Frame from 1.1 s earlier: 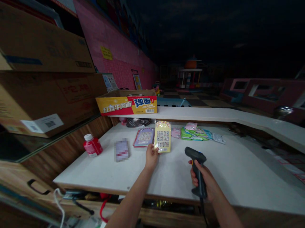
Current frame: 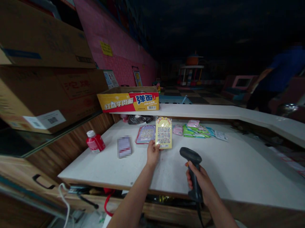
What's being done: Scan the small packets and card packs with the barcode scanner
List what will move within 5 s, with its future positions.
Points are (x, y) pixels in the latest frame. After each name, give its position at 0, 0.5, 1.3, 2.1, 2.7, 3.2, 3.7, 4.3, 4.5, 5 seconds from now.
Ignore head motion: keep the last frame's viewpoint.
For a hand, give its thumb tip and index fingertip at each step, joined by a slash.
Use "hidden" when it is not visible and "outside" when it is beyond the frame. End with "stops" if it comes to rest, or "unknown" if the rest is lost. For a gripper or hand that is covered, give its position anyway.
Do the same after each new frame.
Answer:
black barcode scanner: (193, 170) (204, 168) (202, 166) (209, 153) (208, 150) (207, 152) (196, 163) (199, 156) (207, 150) (210, 151)
yellow card pack: (164, 134) (147, 128) (147, 132) stops
small pink packet: (178, 130) (178, 130) (178, 130) (178, 130) (177, 128) (170, 135) (170, 135) (171, 135) (170, 135) (168, 138)
left hand: (160, 143)/(157, 144) (140, 134)/(139, 133) (148, 143)/(151, 139) (168, 138)/(170, 135) (176, 134)/(171, 128) (168, 139)/(168, 143) (168, 140)/(168, 142) (168, 140)/(168, 143) (168, 140)/(168, 143) (168, 142)/(167, 138)
right hand: (188, 161)/(187, 166) (198, 161)/(197, 164) (196, 159)/(196, 163) (209, 146)/(204, 148) (208, 144)/(204, 147) (205, 146)/(201, 149) (192, 154)/(190, 160) (196, 149)/(194, 153) (205, 143)/(202, 147) (211, 146)/(207, 148)

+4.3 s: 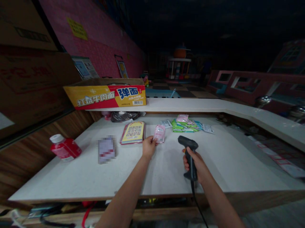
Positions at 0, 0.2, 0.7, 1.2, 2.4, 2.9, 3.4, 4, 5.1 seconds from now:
black barcode scanner: (190, 155) (197, 147) (200, 147) (200, 148) (198, 146) (193, 151) (189, 163) (194, 150) (202, 147)
small pink packet: (160, 134) (159, 134) (157, 136) (152, 129) stops
pale blue packet: (167, 124) (167, 124) (167, 124) (167, 124) (164, 139) (162, 143) (164, 143) (160, 141) (151, 134)
left hand: (157, 139)/(157, 142) (156, 139)/(157, 141) (157, 141)/(156, 137) (161, 137)/(157, 134) (165, 143)/(159, 138) (157, 141)/(159, 137) (158, 141)/(159, 136) (155, 140)/(155, 139) (163, 141)/(162, 137)
right hand: (186, 147)/(184, 151) (195, 140)/(191, 143) (200, 142)/(197, 144) (199, 142)/(196, 144) (197, 140)/(194, 142) (188, 147)/(187, 150) (183, 164)/(186, 167) (188, 146)/(188, 149) (203, 141)/(200, 143)

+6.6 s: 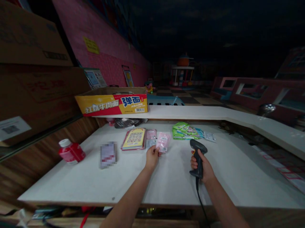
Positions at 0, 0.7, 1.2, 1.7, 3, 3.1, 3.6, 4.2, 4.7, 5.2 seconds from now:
black barcode scanner: (198, 156) (187, 167) (197, 156) (197, 156) (196, 154) (196, 154) (197, 154) (196, 154) (191, 165) (191, 167)
small pink packet: (163, 142) (161, 141) (164, 144) (153, 133) stops
small green packet: (180, 127) (180, 127) (180, 127) (180, 127) (181, 124) (182, 123) (175, 127) (163, 139) stops
left hand: (160, 147)/(160, 151) (159, 147)/(160, 149) (161, 146)/(160, 148) (154, 131)/(155, 132) (175, 126)/(174, 125) (178, 125)/(176, 125) (175, 131)/(172, 131) (165, 145)/(163, 144) stops
right hand: (197, 150)/(192, 153) (183, 160)/(182, 165) (197, 149)/(193, 153) (197, 150)/(193, 153) (196, 148)/(193, 151) (196, 147)/(193, 151) (196, 148)/(193, 151) (194, 148)/(191, 151) (186, 159)/(185, 162) (185, 161)/(186, 165)

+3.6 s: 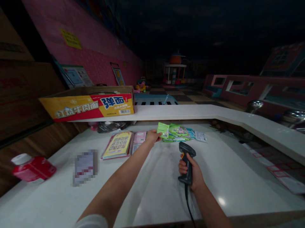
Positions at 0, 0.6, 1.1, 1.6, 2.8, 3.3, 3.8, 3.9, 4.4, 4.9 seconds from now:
black barcode scanner: (187, 161) (186, 162) (180, 176) (180, 178) (190, 162) (190, 162) (189, 159) (190, 159) (189, 159) (188, 162)
small green packet: (163, 130) (149, 146) (147, 146) (149, 146) (137, 150) (138, 148) (137, 151) stops
small green packet: hidden (172, 130) (172, 130) (172, 130) (172, 130) (172, 130) (174, 128) (175, 127) (166, 135) (153, 148)
left hand: (164, 134)/(161, 135) (152, 153)/(150, 151) (151, 152)/(149, 151) (151, 152)/(150, 151) (146, 163)/(146, 153) (147, 157)/(146, 150) (169, 130)/(167, 129) (172, 129)/(168, 127) unknown
right hand: (186, 154)/(183, 157) (184, 155)/(181, 158) (173, 170)/(174, 171) (173, 172)/(174, 176) (189, 156)/(186, 158) (189, 155)/(187, 157) (190, 153)/(186, 155) (190, 152)/(186, 155) (190, 152)/(186, 155) (186, 155)/(183, 158)

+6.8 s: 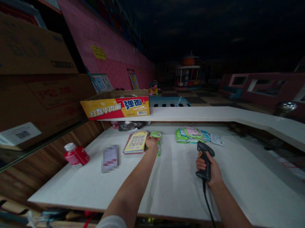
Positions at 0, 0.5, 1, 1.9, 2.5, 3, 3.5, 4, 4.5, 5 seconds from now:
black barcode scanner: (204, 159) (205, 159) (205, 158) (205, 156) (204, 157) (196, 171) (199, 183) (203, 159) (205, 158) (205, 159)
small pink packet: (192, 130) (192, 130) (192, 130) (192, 127) (175, 141) (164, 146) (165, 146) (165, 148) (155, 146) (153, 148)
left hand: (155, 133)/(154, 134) (165, 145)/(165, 140) (165, 143)/(162, 138) (195, 131)/(186, 127) (175, 144)/(170, 142) (165, 150)/(163, 150) (165, 151)/(163, 152) (164, 150)/(162, 150) (152, 146)/(151, 149) (155, 160)/(155, 152)
right hand: (205, 153)/(202, 155) (205, 153)/(202, 154) (205, 153)/(202, 154) (207, 149)/(203, 151) (205, 151)/(201, 153) (191, 163)/(189, 165) (191, 178)/(193, 182) (202, 153)/(200, 156) (205, 154)/(202, 155) (205, 154)/(203, 155)

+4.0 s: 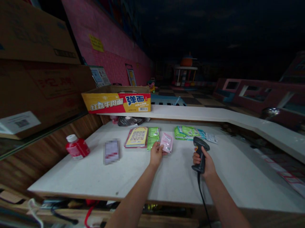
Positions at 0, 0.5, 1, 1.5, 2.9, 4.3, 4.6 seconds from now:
small pink packet: (166, 143) (156, 140) (154, 142) stops
small green packet: (187, 130) (187, 130) (187, 130) (187, 130) (183, 130) (173, 142) (172, 140)
left hand: (165, 144)/(162, 145) (154, 140)/(152, 144) (155, 154)/(156, 147) (154, 150)/(159, 143) (180, 134)/(177, 133) (171, 143)/(169, 143) (173, 142)/(168, 139)

